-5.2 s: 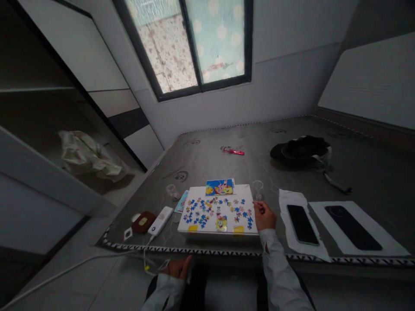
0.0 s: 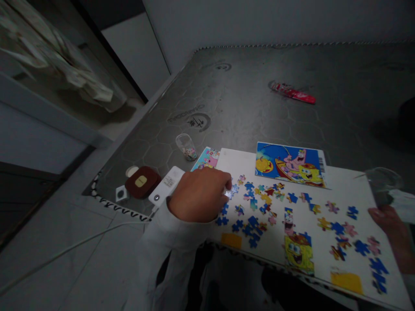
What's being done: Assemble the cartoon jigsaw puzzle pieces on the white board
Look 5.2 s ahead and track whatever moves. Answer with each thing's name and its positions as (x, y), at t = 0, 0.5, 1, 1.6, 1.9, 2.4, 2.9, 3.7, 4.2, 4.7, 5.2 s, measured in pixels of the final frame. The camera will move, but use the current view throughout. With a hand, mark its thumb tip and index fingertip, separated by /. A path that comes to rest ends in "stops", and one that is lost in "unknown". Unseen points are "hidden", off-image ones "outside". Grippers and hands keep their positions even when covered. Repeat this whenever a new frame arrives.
left hand: (223, 197)/(228, 190) (220, 193)/(225, 191) (224, 195)/(226, 195) (226, 183)/(227, 180) (219, 180)/(220, 176) (223, 180)/(229, 176) (227, 182)/(227, 180) (228, 178)/(229, 176) (231, 187)/(231, 180) (231, 177)/(239, 177) (236, 180)/(245, 185)

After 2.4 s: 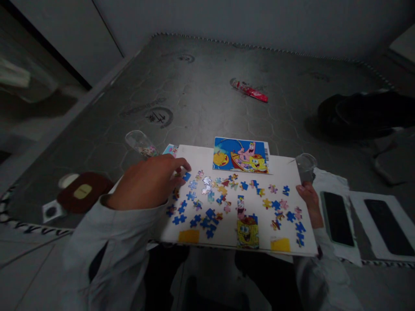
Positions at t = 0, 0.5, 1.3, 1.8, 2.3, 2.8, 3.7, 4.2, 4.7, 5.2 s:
left hand: (180, 178)/(187, 173) (184, 180)/(185, 178) (184, 175)/(186, 173) (189, 185)/(189, 177) (187, 174)/(198, 173) (191, 177)/(203, 180) (203, 189)/(208, 186) (202, 189)/(207, 187) (208, 204)/(204, 198) (208, 193)/(201, 189)
right hand: (301, 181)/(295, 178) (300, 182)/(295, 180) (299, 181)/(297, 183) (298, 183)/(298, 185) (297, 185)/(298, 189) (295, 185)/(299, 190) (299, 182)/(296, 185) (297, 183)/(298, 188) unknown

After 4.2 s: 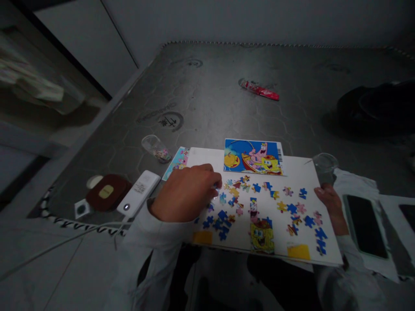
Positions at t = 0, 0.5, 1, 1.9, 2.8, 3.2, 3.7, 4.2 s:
left hand: (214, 191)/(218, 189) (220, 205)/(216, 200) (220, 194)/(213, 190) (216, 188)/(222, 184) (221, 189)/(227, 192) (223, 191)/(233, 192) (230, 192)/(241, 178) (220, 206)/(243, 194)

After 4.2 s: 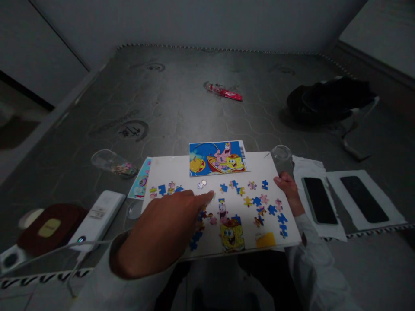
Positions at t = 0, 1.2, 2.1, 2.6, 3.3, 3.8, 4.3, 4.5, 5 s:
left hand: (188, 215)/(212, 196) (206, 217)/(226, 186) (214, 224)/(234, 191) (220, 239)/(248, 210) (229, 244)/(252, 216) (235, 248)/(256, 219) (239, 246)/(260, 220) (245, 248)/(266, 223) (231, 245)/(265, 217)

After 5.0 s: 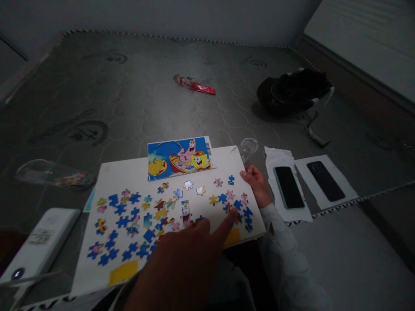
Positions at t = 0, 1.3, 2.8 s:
left hand: (193, 250)/(230, 214) (50, 252)/(75, 215) (81, 227)/(93, 230)

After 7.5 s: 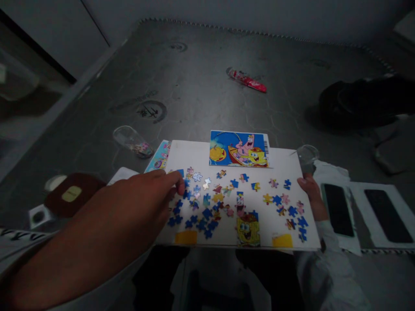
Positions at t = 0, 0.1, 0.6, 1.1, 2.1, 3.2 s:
left hand: (170, 191)/(173, 198) (172, 189)/(173, 196) (169, 190)/(173, 192) (172, 190)/(177, 190) (168, 191)/(179, 185) unknown
right hand: (302, 174)/(298, 172) (300, 174)/(296, 174) (298, 177)/(303, 182) (298, 176)/(297, 176) (298, 176)/(296, 176) (302, 175)/(299, 174)

